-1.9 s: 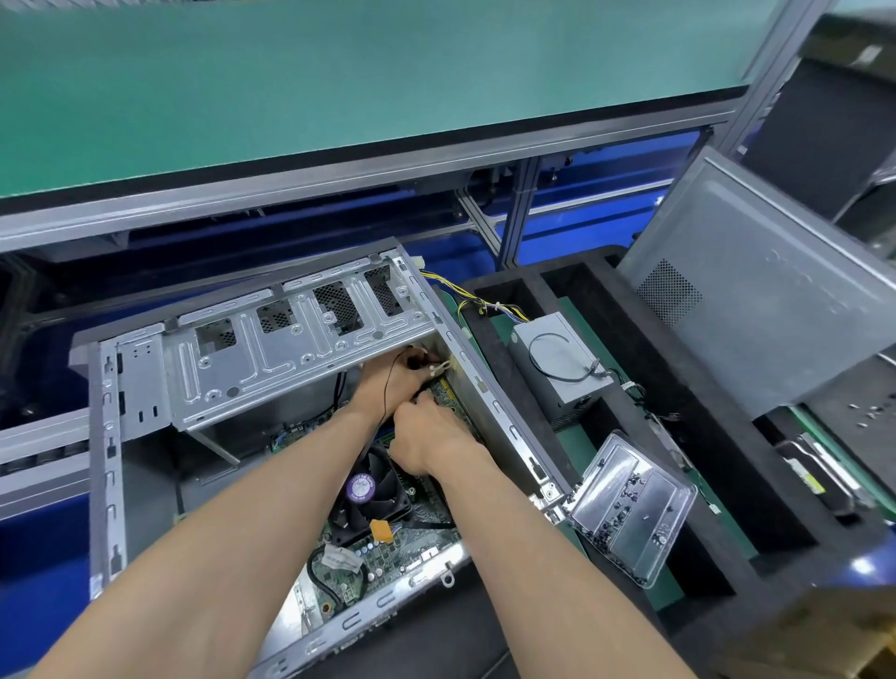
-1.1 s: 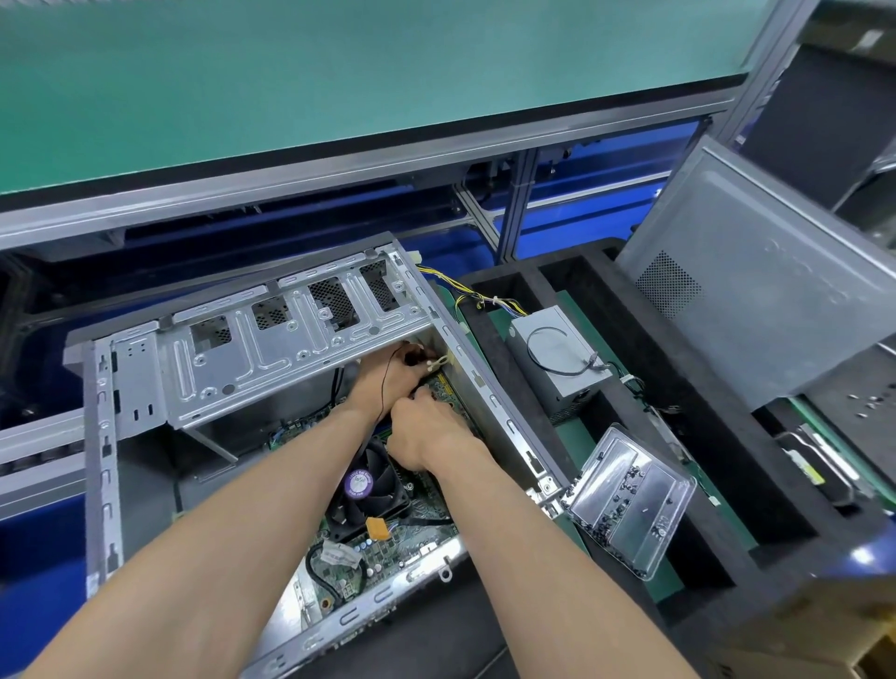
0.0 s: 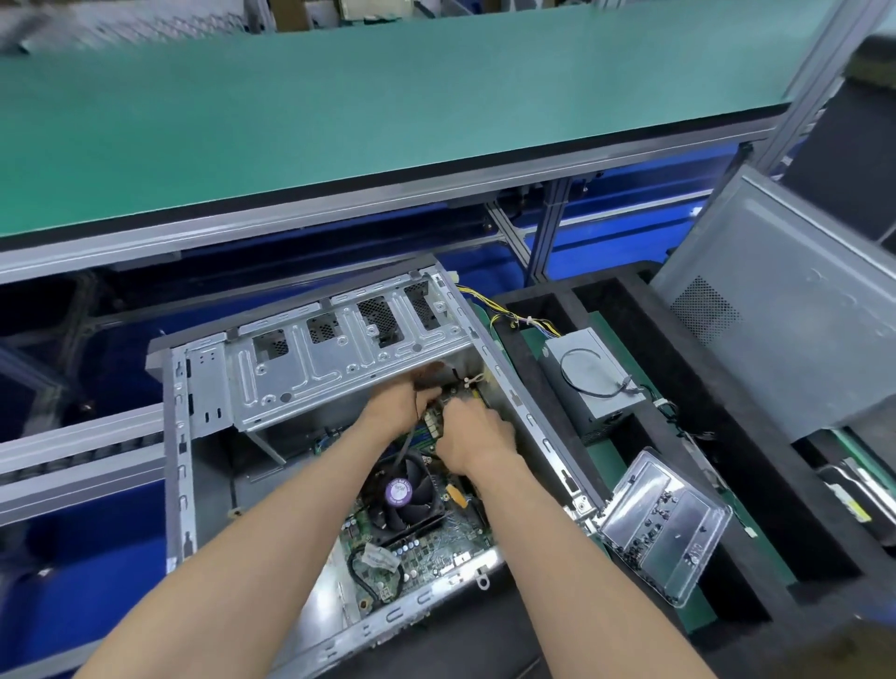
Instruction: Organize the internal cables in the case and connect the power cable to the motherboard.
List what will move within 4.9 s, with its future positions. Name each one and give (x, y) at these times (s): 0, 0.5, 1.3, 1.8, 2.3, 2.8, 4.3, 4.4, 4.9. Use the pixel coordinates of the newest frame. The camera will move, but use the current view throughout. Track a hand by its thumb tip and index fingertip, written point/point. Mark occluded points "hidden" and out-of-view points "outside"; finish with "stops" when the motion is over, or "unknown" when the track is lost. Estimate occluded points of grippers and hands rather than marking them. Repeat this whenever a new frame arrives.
black cable with orange connector: (456, 496) (474, 529) (423, 512) (412, 532) (394, 585) (393, 568) (359, 587) stops
black cable with yellow connector: hidden hidden hidden (422, 461) (448, 479) (408, 434) (440, 387) (434, 388) (426, 391)
left hand: (439, 387)/(432, 384) (378, 417)/(368, 425) (359, 409)/(379, 422) (382, 413)/(356, 442) (420, 455)/(424, 478) (363, 430)/(382, 429) (421, 399)/(441, 383) (417, 400)/(435, 387) (411, 402)/(418, 394)
right hand: (453, 433)/(453, 424) (465, 438)/(470, 407) (447, 432)/(445, 430) (453, 419)/(459, 429) (417, 391)/(441, 391) (458, 420)/(462, 416) (453, 396)/(440, 405) (448, 392)/(437, 404) (437, 392)/(425, 402)

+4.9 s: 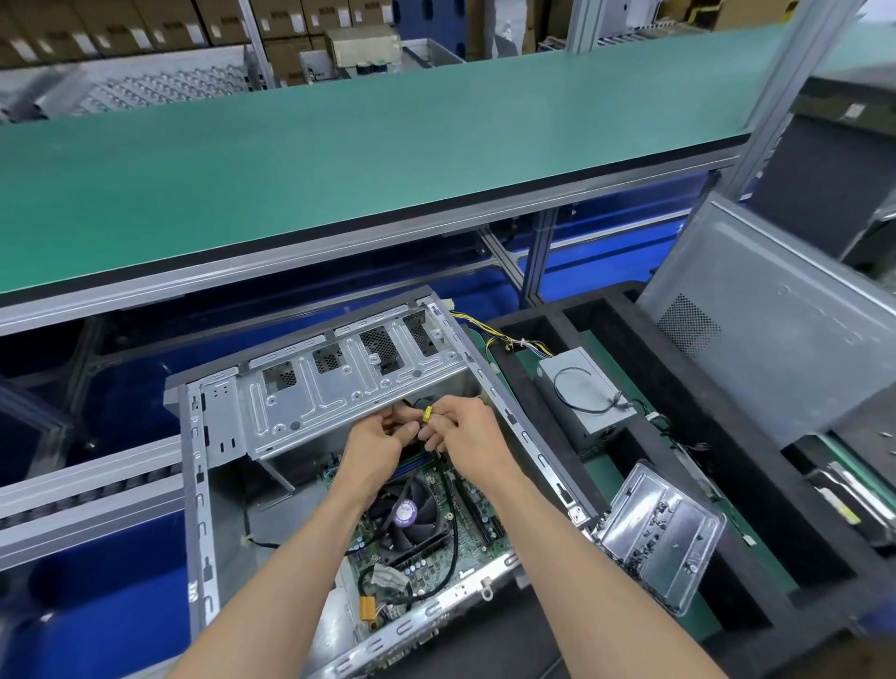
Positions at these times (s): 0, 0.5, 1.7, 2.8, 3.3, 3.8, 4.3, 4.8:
black cable with yellow connector: (427, 414) (461, 421) hidden hidden hidden hidden hidden hidden
left hand: (413, 425)/(419, 417) (454, 425)/(455, 419) (476, 417)/(460, 420) (480, 422)/(469, 421) stops
right hand: (437, 414)/(426, 424) (471, 426)/(472, 420) (451, 472)/(459, 465) stops

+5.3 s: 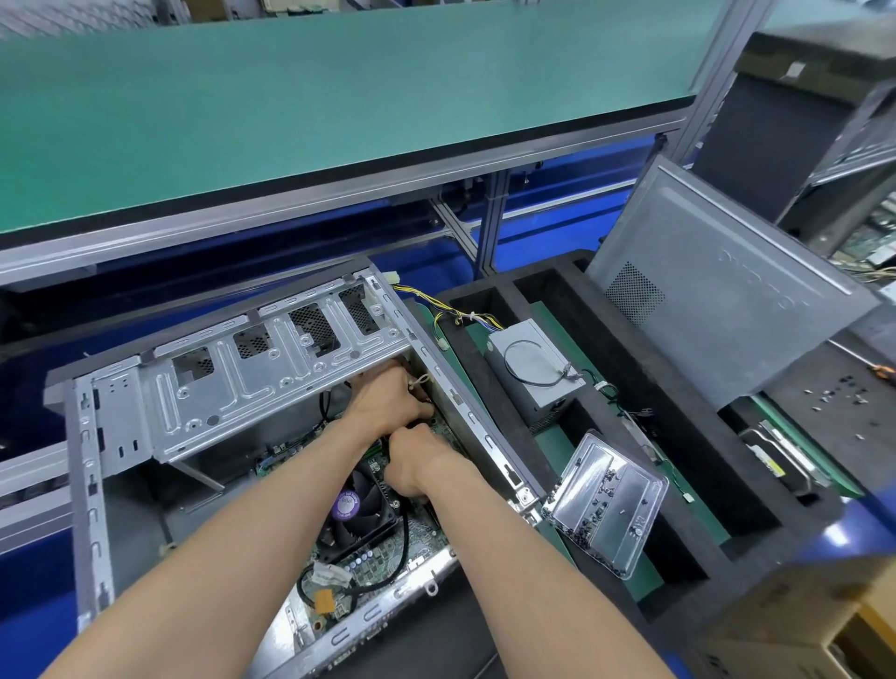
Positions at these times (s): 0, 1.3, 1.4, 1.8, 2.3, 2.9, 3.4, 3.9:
black cable with orange connector: (325, 601) (368, 581) stops
left hand: (432, 412)/(420, 409) (419, 406)/(407, 406) (422, 408)/(415, 405) (422, 406)/(418, 397) (419, 399)/(414, 401) (418, 400)/(397, 405) (418, 403)/(403, 406) (432, 401)/(425, 397)
right hand: (399, 459)/(406, 445) (405, 446)/(434, 417) (404, 454)/(435, 415) (401, 459)/(433, 414) (400, 459)/(424, 429) (403, 469)/(414, 445) (402, 469)/(415, 433) (402, 471)/(417, 435)

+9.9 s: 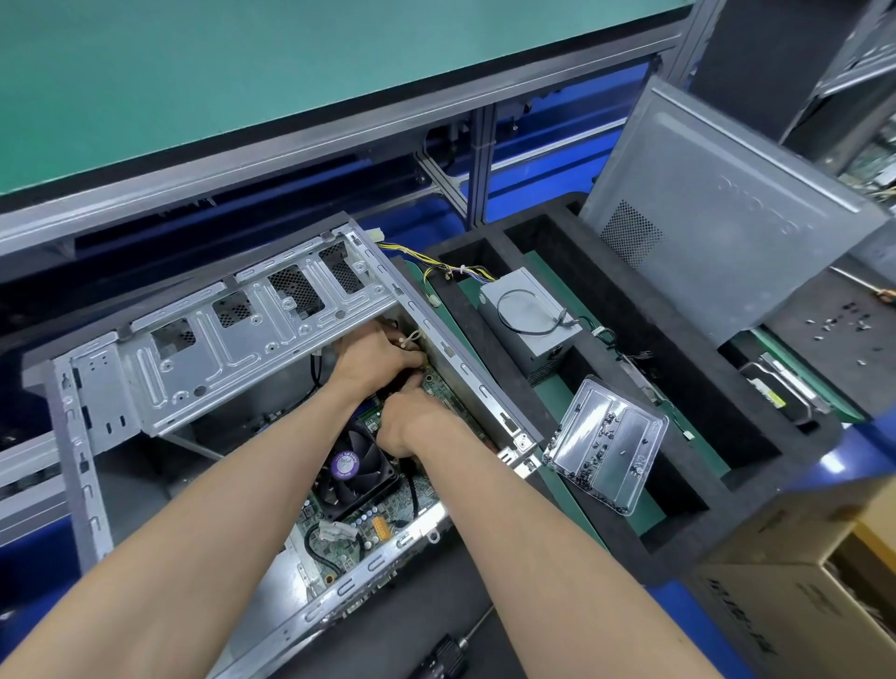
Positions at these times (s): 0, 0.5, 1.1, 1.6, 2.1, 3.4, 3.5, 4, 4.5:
black cable with orange connector: (381, 528) (385, 524) (402, 510) stops
black cable with yellow connector: hidden hidden hidden hidden hidden (397, 356) (381, 357) (358, 347) (362, 347)
left hand: (420, 360)/(406, 361) (424, 362)/(422, 355) (421, 364)/(414, 369) (422, 364)/(411, 363) (425, 363)/(415, 360) (396, 348)/(394, 352) (376, 351)/(378, 355) (354, 359)/(371, 350) (354, 356)/(373, 346)
right hand: (401, 430)/(414, 388) (399, 429)/(414, 397) (396, 429)/(408, 409) (398, 428)/(412, 390) (400, 430)/(414, 390) (404, 429)/(417, 378) stops

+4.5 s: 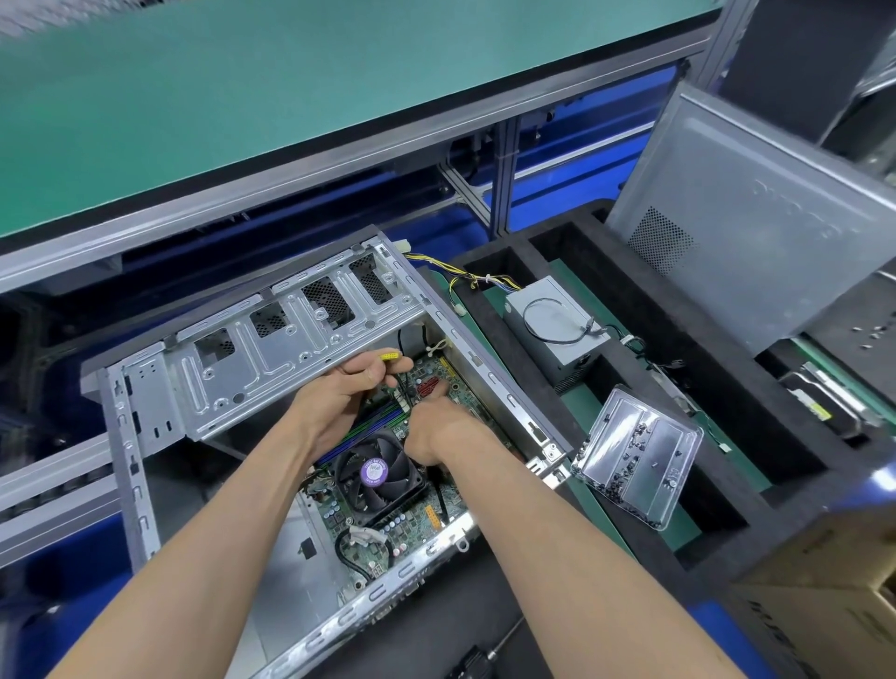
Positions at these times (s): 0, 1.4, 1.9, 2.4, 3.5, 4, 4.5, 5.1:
left hand: (384, 364)/(401, 355) (445, 360)/(427, 355) (448, 361)/(429, 353) (439, 357)/(432, 359) (437, 365)/(434, 366) (438, 362)/(438, 360) stops

